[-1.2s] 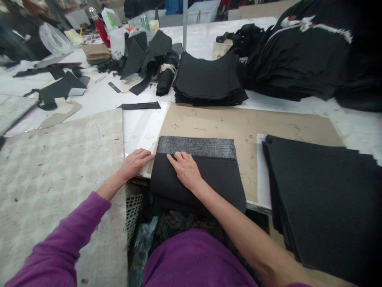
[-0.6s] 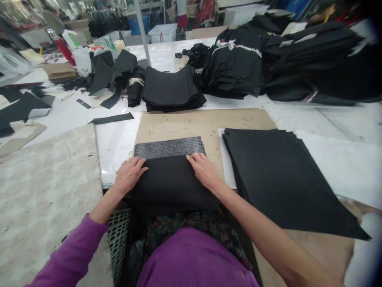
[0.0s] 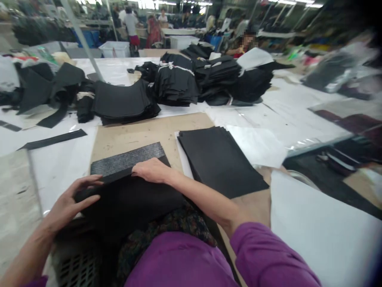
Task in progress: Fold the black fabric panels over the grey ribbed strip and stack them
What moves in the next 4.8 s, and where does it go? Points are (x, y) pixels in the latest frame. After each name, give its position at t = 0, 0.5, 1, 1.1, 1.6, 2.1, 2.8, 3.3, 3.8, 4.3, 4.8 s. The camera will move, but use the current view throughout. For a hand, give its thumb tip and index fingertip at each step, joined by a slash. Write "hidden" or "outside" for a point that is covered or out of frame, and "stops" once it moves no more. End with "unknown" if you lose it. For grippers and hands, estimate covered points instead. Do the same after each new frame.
black fabric panel: (133, 204) (215, 161) (221, 162) stops
left hand: (99, 194)/(98, 182) (109, 185)/(106, 170) (149, 164)/(150, 160) (152, 162)/(152, 159) (154, 165)/(154, 166) (130, 172)/(130, 163) (151, 163)/(152, 157) (150, 161)/(154, 157) (150, 162)/(156, 160) (150, 164)/(156, 160) (140, 166)/(146, 162)
right hand: (136, 173)/(137, 172) (233, 146)/(236, 152) (219, 151)/(219, 143) (201, 152)/(197, 147) (163, 163)/(162, 156) (160, 164)/(157, 158) (161, 164)/(158, 158) (164, 155)/(162, 157) (169, 157)/(162, 159) (173, 158)/(166, 159) (160, 166)/(152, 160)

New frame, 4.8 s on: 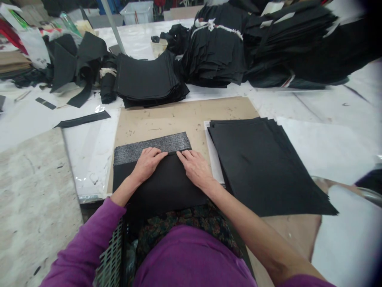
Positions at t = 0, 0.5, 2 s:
left hand: (162, 159)/(168, 154) (152, 162)/(160, 157) (120, 168)/(127, 164)
right hand: (184, 162)/(176, 154) (178, 160)/(171, 154) (148, 167)/(136, 161)

